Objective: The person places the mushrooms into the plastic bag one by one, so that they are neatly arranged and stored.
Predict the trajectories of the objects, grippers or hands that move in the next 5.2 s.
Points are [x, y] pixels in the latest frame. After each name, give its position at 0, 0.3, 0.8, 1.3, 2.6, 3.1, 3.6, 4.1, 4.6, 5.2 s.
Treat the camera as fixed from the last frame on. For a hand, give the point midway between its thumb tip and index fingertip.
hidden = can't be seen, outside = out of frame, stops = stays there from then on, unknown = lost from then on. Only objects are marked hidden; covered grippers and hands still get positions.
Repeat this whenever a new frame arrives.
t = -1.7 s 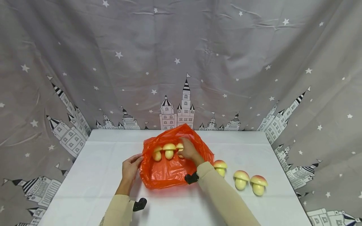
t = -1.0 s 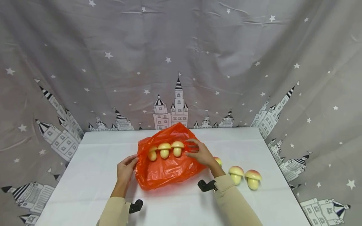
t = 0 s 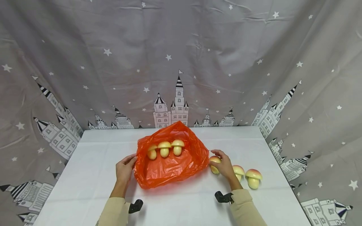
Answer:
yellow toy mushroom with reddish cap: [215, 164] [214, 164] [213, 165] [213, 165] [216, 150] [202, 148] [186, 146] [171, 150] [162, 156] [156, 165]
right hand: [203, 156] [203, 159] [202, 161] [202, 160] [206, 145] [193, 142] [176, 142] [162, 146] [153, 151] [148, 160]

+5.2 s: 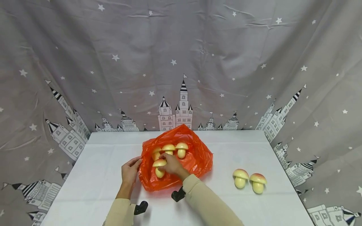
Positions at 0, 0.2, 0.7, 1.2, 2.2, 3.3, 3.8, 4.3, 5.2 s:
yellow toy mushroom with reddish cap: [240, 178] [240, 178] [240, 178] [240, 178] [240, 178] [240, 178] [240, 178] [235, 175] [231, 176]
right hand: [153, 163] [151, 166] [150, 167] [158, 160] [195, 151] [223, 157] [226, 162] [223, 165] [220, 168]

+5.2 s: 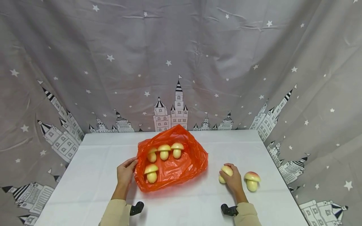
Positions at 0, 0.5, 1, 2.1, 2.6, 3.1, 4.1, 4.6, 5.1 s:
yellow toy mushroom with reddish cap: [226, 173] [223, 172] [221, 163] [198, 157] [183, 160] [175, 162] [167, 169] stops
right hand: [215, 167] [215, 165] [214, 157] [191, 152] [176, 154] [167, 157] [160, 165] [159, 166] [165, 161]

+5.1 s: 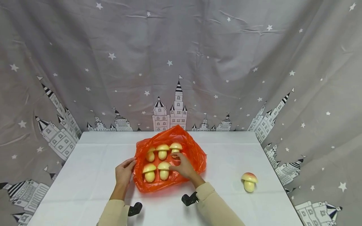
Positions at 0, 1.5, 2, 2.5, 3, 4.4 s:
yellow toy mushroom with reddish cap: [249, 181] [249, 181] [249, 181] [250, 181] [249, 180] [233, 175]
right hand: [163, 161] [227, 160] [236, 166] [237, 174] [237, 174] [223, 170]

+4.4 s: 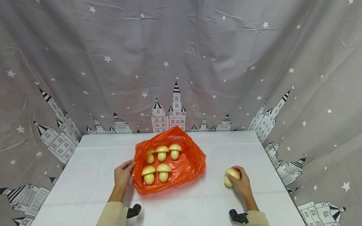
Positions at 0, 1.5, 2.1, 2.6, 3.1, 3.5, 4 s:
yellow toy mushroom with reddish cap: [232, 176] [198, 159] [185, 159] [181, 161] [178, 165] stops
right hand: [223, 171] [192, 155] [180, 155] [175, 157] [171, 161] [171, 163] [170, 164]

